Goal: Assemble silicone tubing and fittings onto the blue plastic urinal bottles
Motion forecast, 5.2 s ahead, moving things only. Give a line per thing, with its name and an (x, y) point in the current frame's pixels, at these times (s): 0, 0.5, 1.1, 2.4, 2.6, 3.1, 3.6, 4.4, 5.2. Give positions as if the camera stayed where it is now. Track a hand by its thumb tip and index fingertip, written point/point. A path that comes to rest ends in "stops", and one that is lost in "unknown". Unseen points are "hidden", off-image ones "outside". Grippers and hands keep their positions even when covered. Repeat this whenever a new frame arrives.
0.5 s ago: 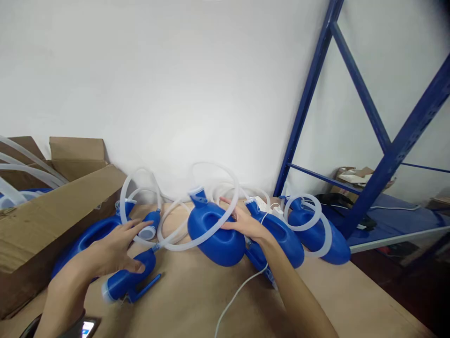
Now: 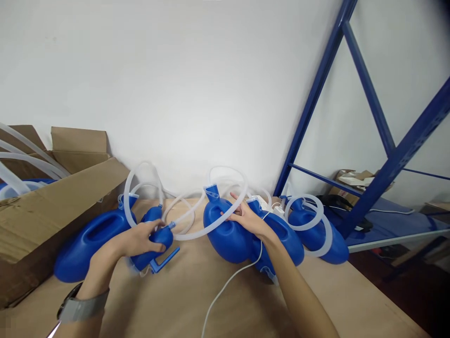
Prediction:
blue plastic urinal bottle: (227, 231) (204, 227) (211, 216) (188, 211) stops
blue funnel cup with handle: (153, 247) (169, 212) (202, 194) (180, 186) stops
translucent silicone tube: (207, 207) (199, 205) (215, 194) (201, 183) stops
blue plastic urinal bottle: (283, 237) (283, 237) (283, 237) (278, 237) (276, 237) (273, 249) (257, 272) (258, 262) (258, 262)
blue funnel cup with handle: (263, 263) (263, 263) (263, 263) (263, 263) (263, 263) (263, 263) (225, 256) (214, 203) (219, 198)
translucent silicone tube: (247, 194) (247, 194) (247, 194) (247, 194) (247, 194) (247, 194) (247, 194) (235, 192) (238, 194)
translucent round lid: hidden (281, 274) (281, 274) (281, 274) (281, 274) (281, 274) (225, 278) (204, 215) (198, 207)
white silicone ring: hidden hidden hidden hidden hidden hidden hidden (200, 218) (208, 199)
left hand: (162, 246)/(166, 229) (170, 200)/(168, 202) (202, 200)/(201, 192) (175, 219)/(185, 207) (178, 216)/(183, 205) (186, 243)/(197, 223) (224, 258)/(214, 228) (203, 198)/(198, 206) (178, 189)/(173, 197)
right hand: (224, 215)/(229, 192) (209, 208)/(211, 197) (207, 206)/(208, 198) (277, 225)/(278, 214) (271, 224)/(273, 219) (271, 229)/(273, 221) (243, 247)/(252, 226) (209, 209)/(205, 183) (211, 213)/(220, 182)

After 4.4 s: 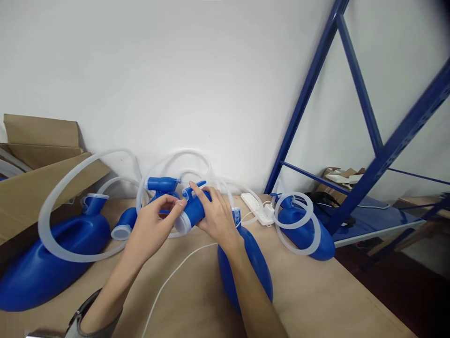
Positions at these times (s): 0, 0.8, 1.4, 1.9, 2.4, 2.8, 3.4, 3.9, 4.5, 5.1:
blue funnel cup with handle: (194, 208) (204, 201) (209, 203) (206, 209) (205, 211) (206, 214) (202, 218) (182, 244) (189, 255) (191, 260)
translucent silicone tube: (224, 192) (227, 194) (231, 191) (232, 193) (229, 192) (230, 192) (230, 192) (221, 200) (218, 203) (218, 203)
translucent round lid: (182, 223) (160, 220) (182, 234) hidden hidden hidden (163, 245) stops
white silicone ring: (185, 221) (195, 200) (202, 205) (193, 209) (196, 214) (194, 219) (174, 231) (149, 267) hidden hidden
left hand: (187, 199)/(183, 208) (151, 191)/(148, 200) (188, 234)/(190, 233) (200, 219)/(196, 224) (201, 221)/(198, 223) (199, 226)/(193, 234) (181, 219)/(167, 238) (156, 263)/(159, 254) (190, 260)/(188, 228) (192, 263)/(195, 229)
right hand: (196, 210)/(191, 181) (199, 214)/(209, 181) (212, 207)/(214, 175) (208, 210)/(202, 181) (206, 213)/(201, 185) (207, 214)/(195, 189) (205, 220)/(194, 193) (186, 257)/(177, 215) (238, 220)/(237, 203) (231, 220)/(225, 205)

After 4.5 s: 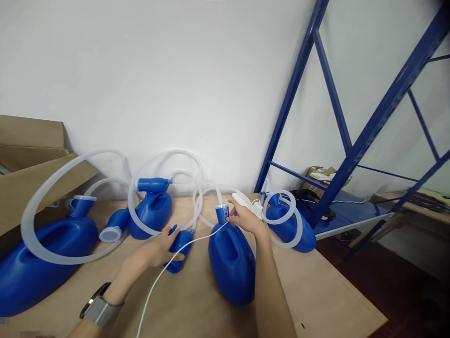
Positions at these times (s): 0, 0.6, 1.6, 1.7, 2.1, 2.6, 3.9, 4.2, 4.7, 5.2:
blue plastic urinal bottle: (232, 261) (225, 262) (231, 266) (235, 268) (245, 280) hidden (253, 284) (251, 283) (259, 275) (259, 269)
translucent silicone tube: (209, 202) (209, 202) (209, 202) (208, 198) (214, 199) (218, 199) (234, 206) (234, 206) (234, 206) (221, 210)
white silicone ring: (221, 207) (221, 207) (221, 207) (221, 207) (221, 207) (221, 207) (216, 217) (214, 219) (166, 259) (148, 264)
left hand: (181, 258)/(179, 227) (182, 260)/(186, 228) (216, 218)/(219, 202) (221, 215)/(224, 199) (227, 211)/(228, 213) (219, 191)/(221, 199) unknown
right hand: (227, 218)/(227, 202) (220, 218)/(215, 203) (219, 217)/(217, 201) (220, 222)/(225, 197) (222, 238)/(240, 200) unknown

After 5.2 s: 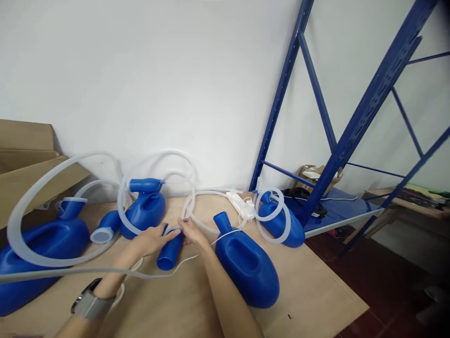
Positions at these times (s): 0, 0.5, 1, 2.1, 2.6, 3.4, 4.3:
blue funnel cup with handle: (170, 251) (164, 269) (185, 258) (185, 260) (181, 268) (185, 274) (188, 276)
translucent silicone tube: (210, 208) (202, 206) (199, 210) (202, 206) (203, 206) (199, 210) (200, 211)
left hand: (177, 233)/(169, 231) (174, 235)/(175, 230) (186, 225)/(175, 233) (185, 230)/(183, 235) (185, 236)/(183, 245) (186, 240)/(179, 248) (188, 239)/(180, 249)
right hand: (176, 217)/(179, 219) (176, 215)/(179, 217) (190, 230)/(191, 224) (180, 243)/(194, 228) (170, 266)/(190, 228) (170, 275)/(192, 232) (171, 276)/(197, 228)

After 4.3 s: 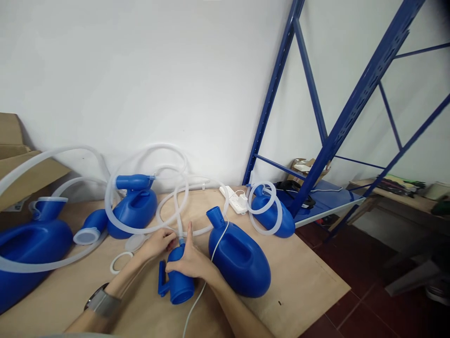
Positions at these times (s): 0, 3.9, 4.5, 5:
blue funnel cup with handle: (180, 274) (185, 269) (163, 236) (140, 279)
translucent silicone tube: (191, 207) (230, 206) stops
left hand: (180, 236)/(173, 246) (174, 237)/(168, 228) (147, 241)/(149, 229) (131, 292)/(134, 258)
right hand: (163, 273)/(191, 224) (177, 265)/(197, 218) (157, 231)/(178, 212) (138, 306)/(152, 239)

